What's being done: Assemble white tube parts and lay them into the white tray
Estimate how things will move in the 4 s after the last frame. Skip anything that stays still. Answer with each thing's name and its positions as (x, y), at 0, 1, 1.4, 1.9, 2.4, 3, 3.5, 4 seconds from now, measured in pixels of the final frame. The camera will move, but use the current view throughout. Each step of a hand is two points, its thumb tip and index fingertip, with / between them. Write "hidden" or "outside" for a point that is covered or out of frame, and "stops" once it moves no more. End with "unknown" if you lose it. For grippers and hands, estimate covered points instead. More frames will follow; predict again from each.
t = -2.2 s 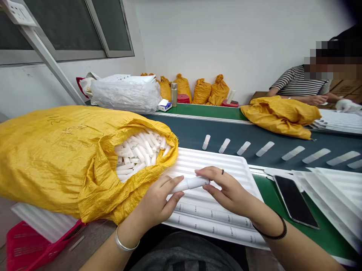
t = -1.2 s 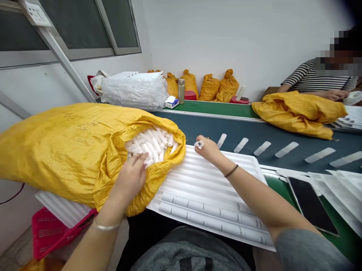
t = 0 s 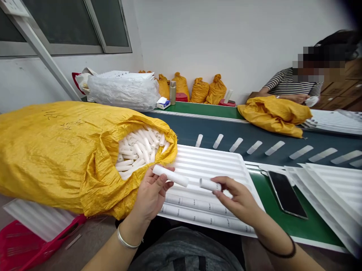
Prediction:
white plastic tube: (170, 175) (172, 188) (170, 190) (198, 135) (190, 136) (181, 138) (201, 129) (225, 132)
white printed cap: (210, 184) (193, 183) (186, 186) (194, 141) (193, 143) (185, 140) (199, 135) (221, 139)
white plastic tube: hidden hidden hidden hidden (123, 171) hidden hidden (161, 179)
left hand: (165, 174)/(162, 169) (171, 195)/(178, 180) (170, 196)/(176, 183) (127, 164)/(126, 160) (120, 173)/(124, 172) unknown
right hand: (218, 191)/(213, 181) (200, 182)/(193, 177) (193, 186)/(185, 182) (191, 142)/(194, 143) (218, 154)/(220, 153) (184, 139)/(186, 137) (197, 136)/(199, 135) (251, 208)/(241, 203)

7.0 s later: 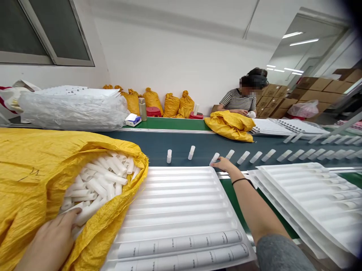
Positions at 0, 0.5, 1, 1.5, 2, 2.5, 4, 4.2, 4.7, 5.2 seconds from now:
white plastic tube: hidden hidden (137, 212) (179, 231) (165, 238) (169, 179) (184, 164) stops
white printed cap: (232, 237) (232, 237) (231, 234) (202, 211) (186, 212) (174, 182) (183, 170) stops
white plastic tube: hidden hidden hidden hidden hidden hidden (167, 212) (165, 215) (156, 212) (158, 222)
white printed cap: (215, 239) (215, 239) (215, 239) (215, 239) (215, 239) (215, 239) (195, 206) (187, 209) (188, 207) (182, 206)
right hand: (214, 161)/(217, 161) (208, 157)/(211, 156) (231, 238)/(225, 240) (199, 221)/(199, 207) (192, 218)/(185, 206) (172, 184)/(171, 179) (196, 208)/(193, 200) (195, 210)/(186, 204) (187, 206)/(180, 186) (192, 206)/(182, 201)

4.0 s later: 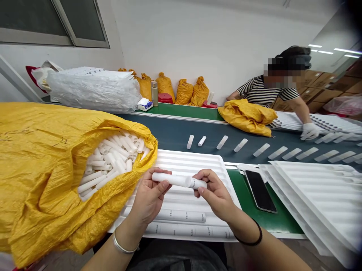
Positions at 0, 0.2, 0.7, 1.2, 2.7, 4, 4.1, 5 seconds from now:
white plastic tube: (204, 139) (204, 139) (204, 139) (204, 139) (204, 139) (229, 138) (230, 139) (244, 138)
white printed cap: (200, 144) (200, 144) (200, 144) (200, 144) (200, 144) (224, 144) (225, 144) (238, 145)
white plastic tube: (171, 179) (169, 182) (162, 179) (163, 186) (168, 189) (194, 132) stops
white printed cap: (198, 184) (190, 185) (190, 183) (184, 181) (179, 187) (193, 139) stops
left hand: (167, 181)/(159, 171) (169, 186)/(165, 178) (164, 184)/(165, 172) (169, 191)/(171, 181) (171, 198)/(170, 171) (161, 189)/(161, 174) (158, 186)/(158, 174) (115, 163)/(120, 161)
right hand: (199, 185)/(197, 179) (198, 188)/(190, 181) (190, 183)/(185, 165) (195, 184)/(186, 178) (178, 190)/(178, 185) (223, 144)/(225, 145) (223, 147)/(225, 147) (209, 220)/(199, 214)

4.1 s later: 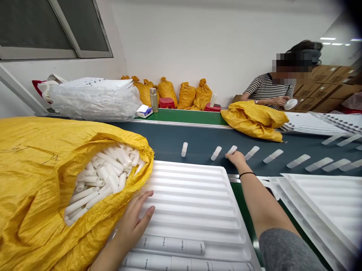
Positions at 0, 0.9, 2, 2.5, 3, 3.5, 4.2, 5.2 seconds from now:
white plastic tube: (234, 149) (242, 178) stops
white printed cap: (228, 154) (234, 184) stops
white plastic tube: hidden hidden hidden (142, 175) (168, 162) stops
white printed cap: (194, 247) (196, 254) outside (162, 173) stops
white plastic tube: hidden hidden hidden hidden hidden (116, 181) (146, 212) (137, 216)
white printed cap: (174, 245) (174, 245) (174, 245) (174, 245) (174, 245) (177, 240) (160, 215) (145, 212)
left hand: (151, 207)/(152, 192) (106, 180)/(112, 178) (157, 229)/(161, 212) (138, 224)/(130, 194) (105, 180)/(117, 178) (122, 181)/(125, 171) (149, 222)/(153, 196) (139, 224)/(134, 196)
right hand: (226, 155)/(229, 155) (209, 252)/(198, 242) (178, 219)/(169, 207) (173, 167)/(173, 163) (181, 168)/(186, 171) (187, 243)/(180, 235) (173, 212)/(163, 202) (156, 210)/(152, 203)

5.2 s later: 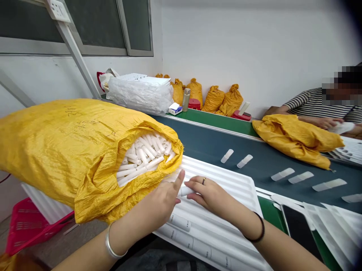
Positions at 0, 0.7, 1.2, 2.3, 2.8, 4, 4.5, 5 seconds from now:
white plastic tube: (177, 193) (242, 154) stops
white printed cap: (187, 190) (236, 160) stops
white plastic tube: hidden hidden (137, 166) (177, 183) (195, 151) (223, 149) stops
white printed cap: (181, 222) (181, 222) (193, 198) (194, 183) (200, 155) (219, 155) stops
white printed cap: (167, 216) (167, 216) (167, 216) (167, 216) (167, 216) (184, 172) (185, 174) (183, 176)
left hand: (178, 199)/(182, 174) (130, 168)/(133, 168) (143, 167)/(144, 160) (177, 190)/(184, 176) (146, 166)/(147, 156) (167, 178)/(162, 174) (169, 186)/(174, 174) (171, 189)/(176, 170)
right hand: (189, 194)/(185, 187) (198, 174)/(200, 180) (196, 206)/(192, 199) (196, 185)/(189, 181) (197, 159)/(197, 155) (190, 180)/(182, 170) (189, 178)/(184, 173) (186, 188)/(181, 176)

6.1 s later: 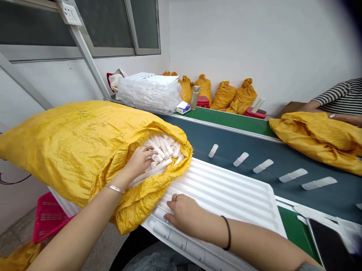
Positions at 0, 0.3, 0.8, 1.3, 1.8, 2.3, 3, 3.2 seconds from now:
white plastic tube: (152, 155) (153, 159) (167, 185) (175, 191) (175, 191) (166, 203) (212, 150) (212, 150)
white printed cap: (161, 214) (170, 205) (191, 181) (194, 185) (193, 188) (181, 197) (209, 156) (209, 156)
white plastic tube: hidden hidden hidden hidden hidden hidden (144, 167) (156, 170)
left hand: (151, 158)/(156, 155) (158, 165)/(155, 151) (174, 189)/(175, 178) (170, 191)/(180, 179) (178, 197)/(184, 179) (160, 182)/(173, 167) (145, 168)/(145, 160) (157, 173)/(160, 166)
right hand: (165, 216)/(170, 212) (170, 211)/(170, 204) (198, 186)/(189, 174) (197, 183)/(193, 178) (197, 195)/(191, 178) (182, 202)/(175, 191) (197, 171)/(199, 177) (159, 241)/(161, 231)

